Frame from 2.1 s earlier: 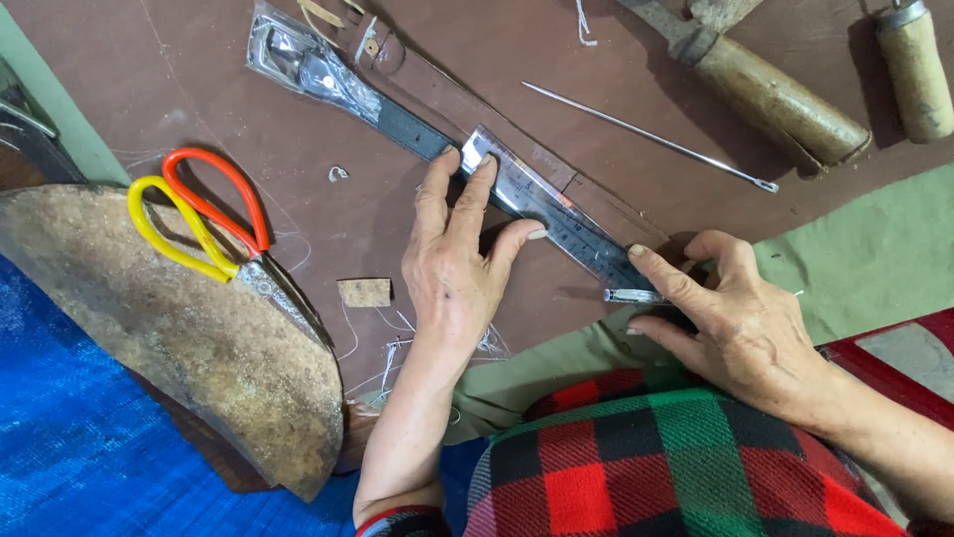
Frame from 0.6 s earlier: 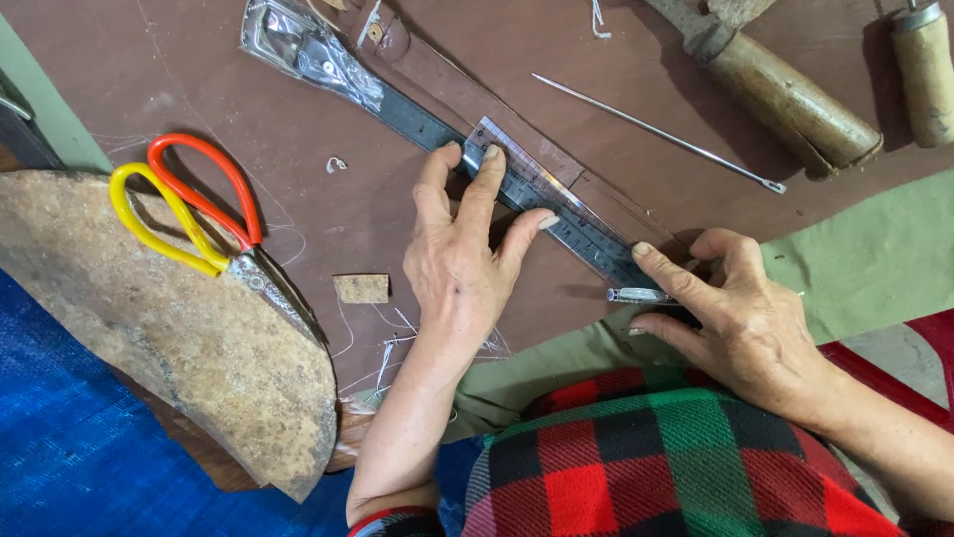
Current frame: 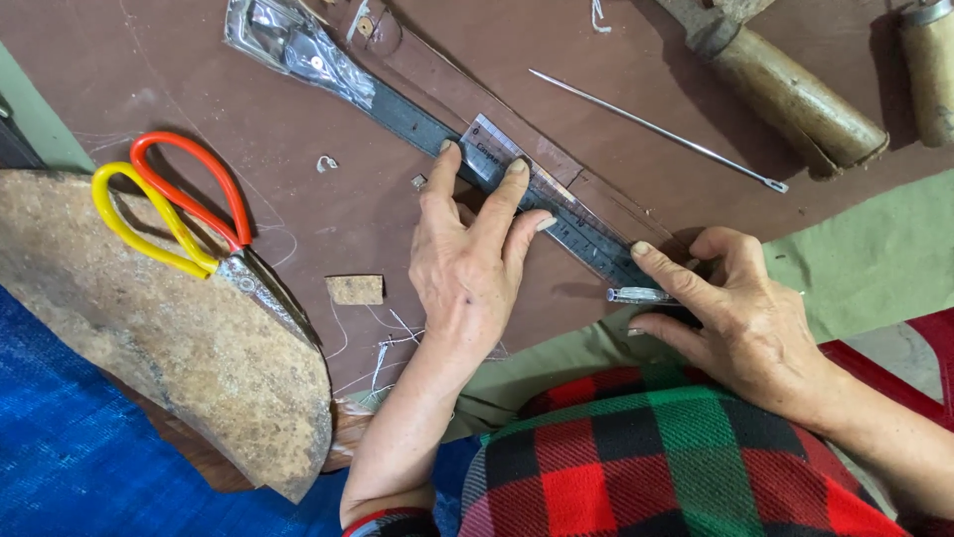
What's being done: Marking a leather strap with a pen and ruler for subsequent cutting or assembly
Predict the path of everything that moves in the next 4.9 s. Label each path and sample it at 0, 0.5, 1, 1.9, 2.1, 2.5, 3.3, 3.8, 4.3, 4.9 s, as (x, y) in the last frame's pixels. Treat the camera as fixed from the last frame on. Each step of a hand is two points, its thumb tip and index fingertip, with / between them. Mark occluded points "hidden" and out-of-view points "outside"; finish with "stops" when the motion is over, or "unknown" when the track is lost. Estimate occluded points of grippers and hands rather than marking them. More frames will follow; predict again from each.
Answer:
clear ballpoint pen: (656, 295) (832, 259) (710, 114) (629, 127) (627, 128) (620, 139) (627, 132) (624, 137) (622, 141) (642, 139)
right hand: (644, 331)/(645, 251) (924, 194)/(839, 197) (578, 123)/(588, 120) (527, 126)/(535, 130) (525, 128)/(534, 130) (521, 135)/(530, 132) (529, 121)/(541, 122) (527, 127)/(539, 125) (526, 130)/(535, 131) (531, 133)/(542, 128)

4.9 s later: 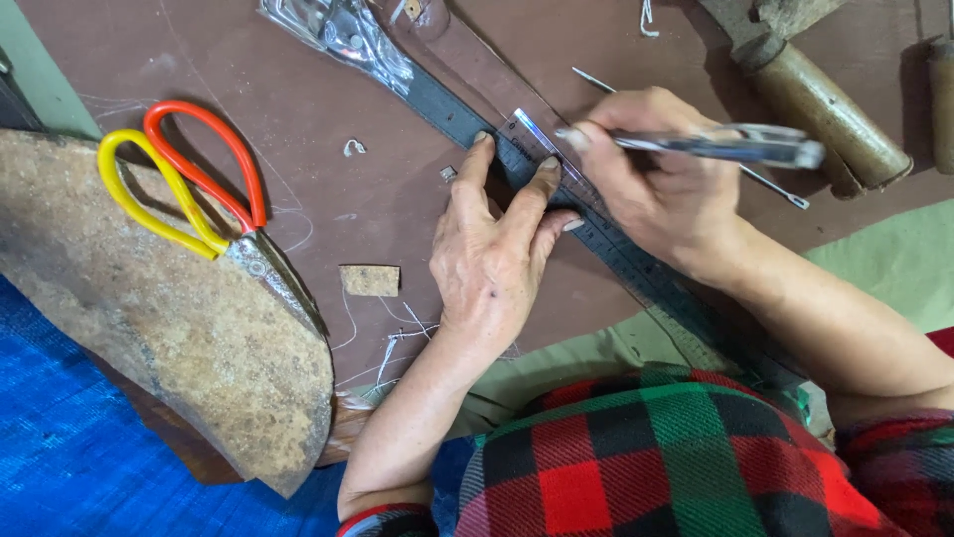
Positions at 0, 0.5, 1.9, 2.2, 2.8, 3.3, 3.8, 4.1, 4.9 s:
clear plastic ruler: (596, 221) (599, 219) (615, 240) (617, 241) stops
clear ballpoint pen: (692, 145) (760, 270) (738, 266) (736, 266) (738, 267) (734, 268) (735, 267) (736, 267) (747, 267)
left hand: (572, 215)/(549, 168) (580, 212)/(560, 169) (588, 228)/(566, 188) (591, 231)/(571, 189) (591, 232)/(570, 188) (588, 233)/(570, 189) stops
right hand: (578, 131)/(589, 126) (707, 236)/(703, 214) (691, 235)/(689, 207) (690, 232)/(689, 205) (689, 235)/(690, 205) (686, 237)/(688, 207) (686, 238)/(688, 207) (686, 238)/(687, 207) (696, 238)/(695, 205)

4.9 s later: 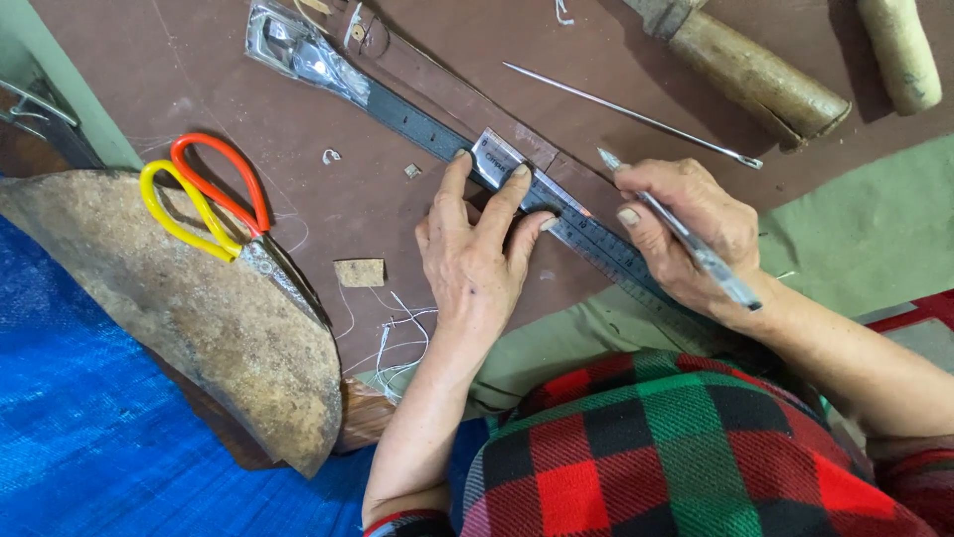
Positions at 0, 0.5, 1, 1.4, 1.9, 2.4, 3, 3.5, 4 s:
clear ballpoint pen: (680, 230) (657, 164) (617, 149) (614, 151) (615, 155) (613, 158) (613, 154) (699, 233) (732, 294)
right hand: (629, 207)/(625, 176) (564, 160)/(575, 156) (536, 144)/(547, 145) (534, 144)/(545, 142) (537, 143)/(550, 144) (532, 145)/(546, 146) (534, 143)/(547, 147) (650, 207)/(646, 204) (678, 304)/(694, 263)

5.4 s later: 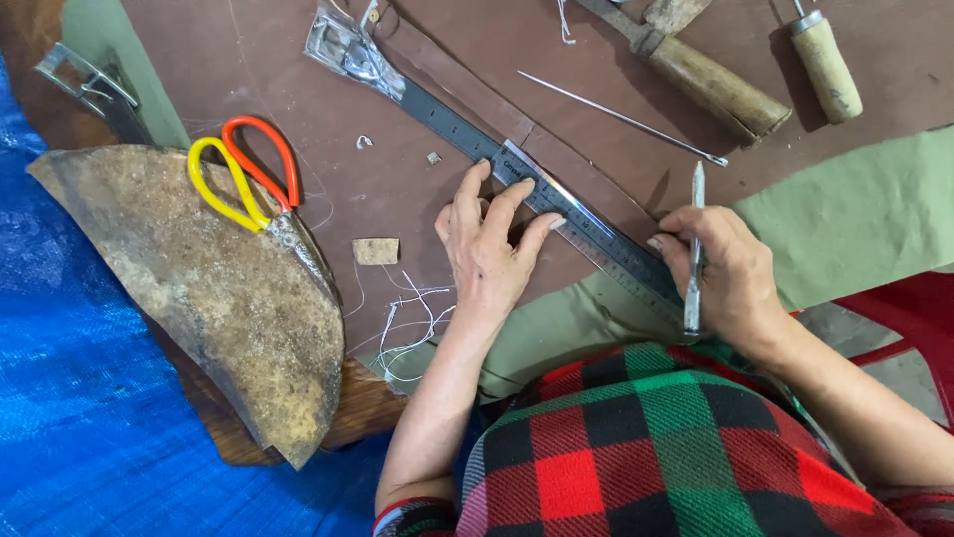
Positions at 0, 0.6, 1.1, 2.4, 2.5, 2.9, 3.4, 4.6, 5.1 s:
clear plastic ruler: (583, 228) (569, 220) (569, 203) (562, 182) (562, 182) (562, 182) (562, 184) stops
clear ballpoint pen: (695, 249) (661, 285) (654, 268) (636, 251) (636, 251) (634, 250) (634, 250) (657, 226) (618, 115)
left hand: (556, 215)/(527, 185) (514, 189)/(503, 171) (495, 159)/(483, 146) (490, 137)/(489, 123) (488, 140)/(490, 124) (486, 143)/(496, 123) (484, 143)/(496, 124) (517, 157)/(493, 121) (511, 159)/(489, 126)
right hand: (665, 238)/(668, 225) (613, 298)/(626, 265) (610, 272)/(617, 248) (596, 252)/(599, 235) (596, 252)/(599, 235) (596, 251)/(599, 236) (596, 250)/(600, 234) (626, 210)/(613, 187) (538, 123)/(542, 127)

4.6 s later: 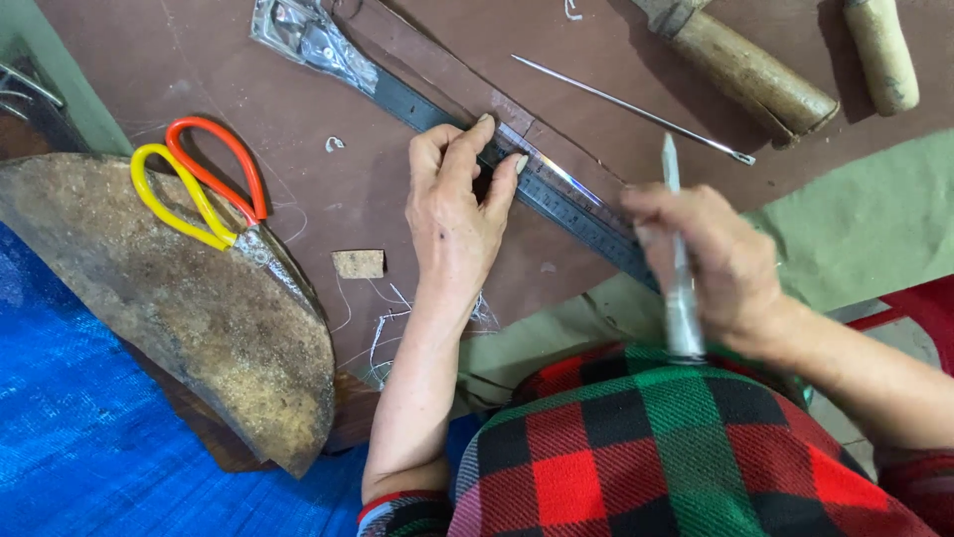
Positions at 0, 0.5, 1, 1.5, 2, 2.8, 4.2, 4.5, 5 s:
clear ballpoint pen: (678, 248) (639, 125) (616, 119) (608, 122) (609, 125) (607, 127) (615, 121) (613, 122) (622, 114)
right hand: (642, 226)/(629, 201) (542, 132)/(547, 136) (533, 124)/(540, 128) (531, 124)/(541, 125) (535, 122)/(542, 126) (535, 123)/(543, 124) (536, 128)/(547, 124) (533, 125)/(544, 126) (538, 122)/(551, 121)

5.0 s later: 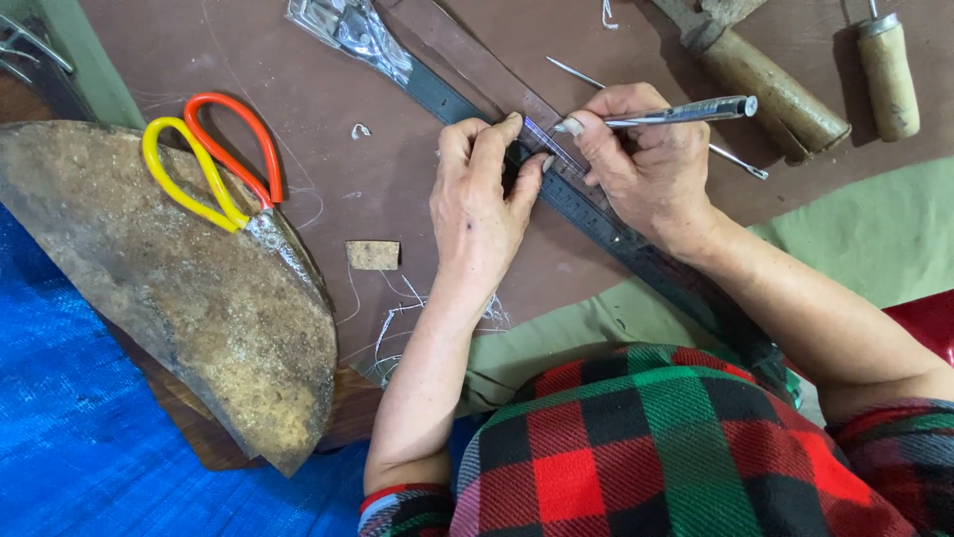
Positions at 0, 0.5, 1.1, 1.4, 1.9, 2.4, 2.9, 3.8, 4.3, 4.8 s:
clear plastic ruler: (589, 195) (589, 196) (608, 211) (610, 209) (610, 210) (611, 210) (610, 206) (604, 211) stops
clear ballpoint pen: (656, 116) (724, 272) (687, 288) (689, 287) (691, 286) (689, 284) (778, 252) (687, 163) (678, 160) (672, 162)
left hand: (537, 160)/(513, 122) (544, 162)/(515, 120) (559, 176)/(537, 141) (563, 170)/(537, 144) (561, 169)/(539, 142) (574, 183)/(539, 143) (572, 184)/(536, 141) stops
right hand: (572, 119)/(585, 119) (657, 264)/(687, 226) (638, 285)/(662, 251) (642, 279)/(666, 250) (644, 279)/(664, 253) (642, 277)/(663, 247) (732, 244)/(714, 188) (603, 153)/(611, 152) (593, 152)/(601, 154) (592, 149)/(600, 154)

